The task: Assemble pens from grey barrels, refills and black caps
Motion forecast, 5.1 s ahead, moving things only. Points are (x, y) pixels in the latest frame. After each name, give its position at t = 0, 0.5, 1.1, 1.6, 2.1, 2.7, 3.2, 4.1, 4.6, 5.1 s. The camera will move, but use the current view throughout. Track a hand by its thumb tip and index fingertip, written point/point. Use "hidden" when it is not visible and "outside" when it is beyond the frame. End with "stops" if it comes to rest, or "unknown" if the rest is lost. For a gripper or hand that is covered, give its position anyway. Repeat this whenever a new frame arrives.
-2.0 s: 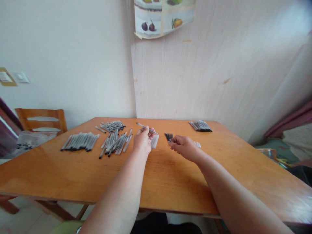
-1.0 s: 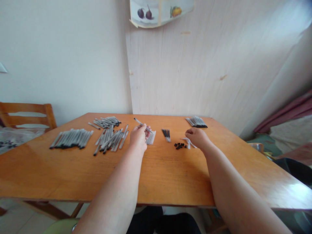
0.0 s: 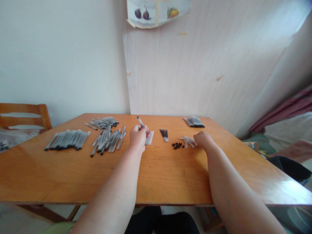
translucent grey pen barrel: (142, 124) (158, 130) (156, 126) (155, 126) (154, 127) (154, 128) (154, 128) (154, 129) (153, 131) (150, 130)
small black end cap: (138, 117) (168, 132) hidden hidden hidden hidden hidden hidden hidden hidden
left hand: (148, 126)/(146, 127) (160, 134)/(160, 131) (162, 128)/(161, 130) (162, 128)/(161, 131) (161, 129)/(160, 132) (161, 128)/(160, 132) (161, 129)/(160, 132) (160, 129)/(160, 132) (157, 128)/(157, 131) (156, 129)/(156, 132)
right hand: (195, 137)/(195, 138) (174, 130)/(171, 138) (169, 133)/(169, 140) (169, 133)/(168, 139) (168, 134)/(167, 139) (167, 134)/(168, 138) (168, 134)/(168, 140) (167, 137)/(169, 140) (170, 138)/(171, 139) (184, 145)/(184, 145)

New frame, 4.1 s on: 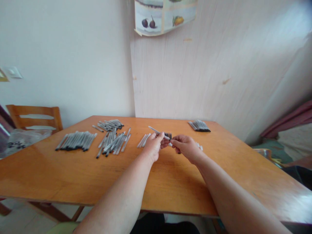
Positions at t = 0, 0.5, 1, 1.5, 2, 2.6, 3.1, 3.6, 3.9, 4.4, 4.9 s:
translucent grey pen barrel: (158, 133) (157, 134) (155, 133) (155, 134) (157, 134) (144, 129) (136, 128) (147, 129) (148, 131) (150, 134) (149, 137)
thin black ink refill: hidden hidden hidden hidden (161, 137) (163, 137) (170, 136) (174, 140) stops
left hand: (165, 132)/(164, 135) (161, 132)/(161, 135) (160, 132)/(160, 135) (161, 133)/(161, 136) (163, 133)/(163, 136) (149, 128)/(150, 131) (142, 128)/(142, 130) (148, 134)/(146, 133) (147, 135)/(146, 135) (146, 138)/(147, 137) (147, 140)/(148, 139)
right hand: (171, 141)/(173, 144) (175, 143)/(175, 143) (189, 150)/(189, 150) (188, 152)/(188, 150) (174, 141)/(176, 145) (175, 143)/(176, 146) (178, 142)/(179, 145) (178, 142)/(180, 145) (177, 143)/(179, 145) (175, 142)/(176, 146) (176, 140)/(177, 144)

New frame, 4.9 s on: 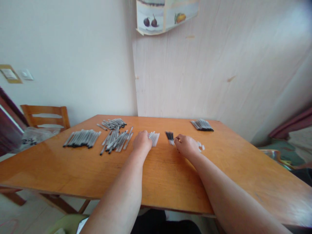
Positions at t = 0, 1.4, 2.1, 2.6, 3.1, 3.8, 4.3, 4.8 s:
translucent grey pen barrel: (128, 141) (128, 141) hidden hidden hidden hidden hidden (160, 127)
left hand: (148, 138)/(149, 138) (143, 136)/(141, 136) (143, 137)/(140, 136) (142, 137)/(141, 137) (138, 139)/(136, 135) (134, 144)/(132, 142) unknown
right hand: (177, 139)/(178, 142) (177, 140)/(178, 142) (179, 141)/(181, 143) (179, 140)/(182, 143) (179, 138)/(181, 141) (181, 135)/(181, 138) (177, 137)/(176, 141) (167, 140)/(166, 145)

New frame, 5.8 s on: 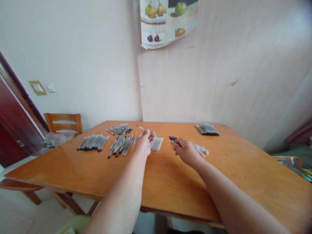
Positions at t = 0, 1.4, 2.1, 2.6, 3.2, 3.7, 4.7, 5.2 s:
translucent grey pen barrel: (145, 130) (150, 132) (157, 132) (167, 139) (162, 134) stops
clear pen cap: (173, 142) (198, 155) (199, 155) hidden hidden hidden hidden hidden
small black end cap: (137, 126) (145, 124) (160, 126) (177, 142) hidden hidden hidden hidden
left hand: (151, 129)/(151, 132) (155, 132)/(154, 133) (160, 136)/(159, 134) (167, 142)/(169, 136) (168, 135)/(169, 137) stops
right hand: (174, 144)/(174, 149) (196, 154)/(196, 153) (194, 144)/(194, 145) (177, 140)/(177, 147) (177, 139)/(174, 146) (173, 142)/(175, 146) stops

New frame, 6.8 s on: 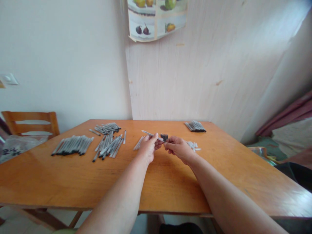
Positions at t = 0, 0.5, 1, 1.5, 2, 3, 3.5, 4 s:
translucent grey pen barrel: (152, 135) (149, 136) (148, 136) (149, 136) (150, 136) (152, 136) (143, 133) (130, 131)
thin black ink refill: hidden hidden hidden hidden hidden (157, 140) (160, 138) (168, 137)
left hand: (159, 134)/(157, 137) (153, 133)/(154, 137) (154, 134)/(155, 137) (154, 134)/(155, 137) (155, 135)/(155, 138) (158, 135)/(157, 138) (150, 132)/(149, 134) (134, 130)/(136, 133)
right hand: (164, 144)/(167, 145) (181, 138)/(182, 139) (187, 146)/(188, 147) (185, 149)/(184, 149) (184, 146)/(181, 145) (172, 142)/(171, 143) (169, 143)/(169, 145) (174, 141)/(175, 144)

